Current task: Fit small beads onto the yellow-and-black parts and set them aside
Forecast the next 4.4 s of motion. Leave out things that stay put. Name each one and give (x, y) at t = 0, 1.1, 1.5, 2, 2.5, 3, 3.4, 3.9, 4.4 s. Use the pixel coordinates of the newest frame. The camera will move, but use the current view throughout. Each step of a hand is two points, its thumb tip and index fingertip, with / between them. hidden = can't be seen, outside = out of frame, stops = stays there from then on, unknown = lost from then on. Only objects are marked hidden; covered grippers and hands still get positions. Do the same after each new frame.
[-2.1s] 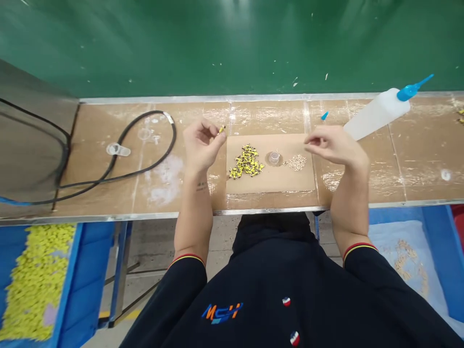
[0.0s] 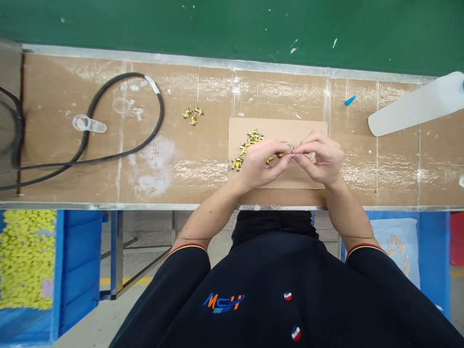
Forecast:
yellow-and-black part: (281, 155) (264, 125) (263, 127) (274, 132) (283, 145) (289, 148) (290, 149) stops
small beige bead: (292, 154) (292, 146) (292, 146) (305, 142) (305, 147) (303, 148) (297, 149) hidden hidden
left hand: (292, 155)/(289, 159) (267, 128)/(263, 123) (268, 130)/(266, 125) (278, 138)/(276, 129) (288, 150)/(284, 141) (294, 156)/(279, 152) (295, 156)/(288, 146) (297, 157)/(289, 153) (297, 157)/(289, 153)
right hand: (291, 156)/(290, 156) (294, 147)/(292, 149) (294, 147)/(292, 150) (304, 141)/(304, 145) (304, 149)/(304, 149) (302, 150)/(303, 152) (298, 150)/(297, 151) (294, 152)/(294, 152) (293, 152)/(294, 154)

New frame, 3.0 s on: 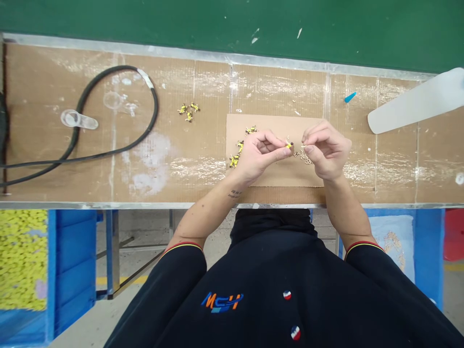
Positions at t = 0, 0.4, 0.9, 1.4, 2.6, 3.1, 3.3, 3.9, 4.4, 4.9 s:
left hand: (293, 154)/(278, 150) (294, 154)/(287, 144) (297, 155)/(288, 150) (297, 155)/(288, 150) (295, 155)/(291, 151) (294, 154)/(291, 150) (294, 154)/(291, 150) (292, 153)/(291, 152) (293, 153)/(290, 154) (288, 152)/(288, 147)
right hand: (302, 148)/(302, 150) (297, 148)/(297, 148) (294, 149)/(294, 150) (293, 150)/(293, 152) (290, 152)/(293, 154) (290, 150)/(291, 153) (290, 150)/(291, 153) (290, 150)/(291, 154) (289, 149)/(291, 154) (298, 154)/(299, 147)

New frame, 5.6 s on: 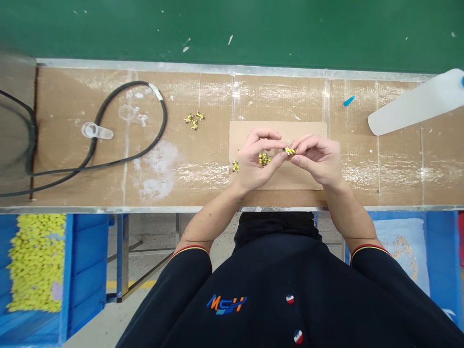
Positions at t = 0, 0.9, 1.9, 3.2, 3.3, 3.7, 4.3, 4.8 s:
yellow-and-black part: (289, 151) (204, 106) stops
yellow-and-black part: hidden hidden hidden hidden hidden (285, 154) (268, 145) (258, 138)
left hand: (287, 155)/(285, 148) (198, 126)/(196, 122) (246, 139)/(258, 135) (238, 135)/(246, 134) (236, 126)/(244, 129) (289, 161)/(292, 156) (293, 156)/(288, 158) (256, 138)/(261, 124)
right hand: (289, 162)/(296, 158) (317, 135)/(317, 137) (302, 155)/(300, 158) (317, 139)/(315, 145) (314, 138)/(312, 144) (296, 156)/(306, 145) (291, 155)/(290, 158) (297, 147)/(297, 153)

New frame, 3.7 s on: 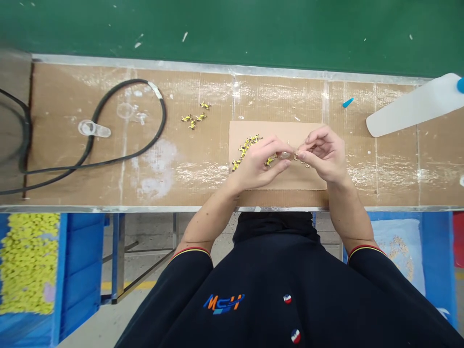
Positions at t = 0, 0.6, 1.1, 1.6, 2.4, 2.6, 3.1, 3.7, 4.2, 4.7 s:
yellow-and-black part: (285, 155) (269, 145) (258, 139) (265, 128) (268, 131) (267, 131) (272, 132) (274, 137) (276, 139) (278, 144)
small beige bead: (296, 155) (292, 153) (293, 146) (292, 148) (293, 148) (292, 149) (307, 144) (317, 139) (319, 140) (311, 148)
left hand: (290, 161)/(292, 157) (293, 156)/(288, 158) (256, 138)/(261, 125) (266, 128)/(262, 122) (270, 135)/(260, 133) (273, 140)/(262, 133) (275, 137)/(266, 132) (277, 140)/(274, 139) (280, 146)/(281, 137) (282, 149)/(283, 146)
right hand: (296, 156)/(306, 146) (291, 156)/(290, 159) (297, 148)/(297, 153) (295, 150)/(295, 154) (295, 151)/(295, 155) (296, 151)/(296, 154) (306, 143)/(308, 149) (316, 138)/(318, 146) (318, 139)/(319, 145) (311, 148)/(312, 149)

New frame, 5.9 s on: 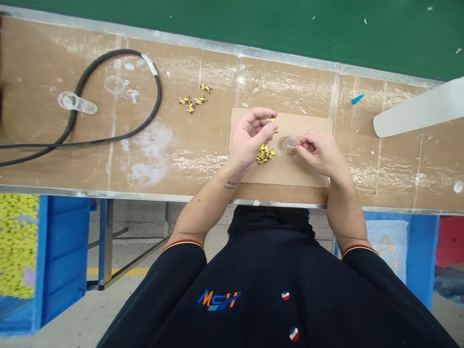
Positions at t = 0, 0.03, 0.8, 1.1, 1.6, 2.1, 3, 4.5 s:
yellow-and-black part: (272, 120) (272, 120) (284, 133) (298, 147) (298, 148) (298, 148) (297, 148) (293, 150)
small beige bead: (295, 146) (295, 146) (307, 144) (308, 147) (303, 148) hidden hidden hidden
left hand: (278, 123)/(272, 117) (278, 123)/(272, 117) (291, 139)/(284, 131) (299, 149)/(295, 142) (299, 150)/(294, 148) (300, 151)/(297, 149) (299, 152)/(298, 148) (294, 155)/(298, 138)
right hand: (296, 148)/(296, 152) (296, 148)/(297, 152) (306, 144)/(308, 150) (306, 148)/(307, 151) (301, 151)/(302, 153) (299, 150)/(299, 153) (297, 150)/(298, 153) (294, 152)/(297, 156)

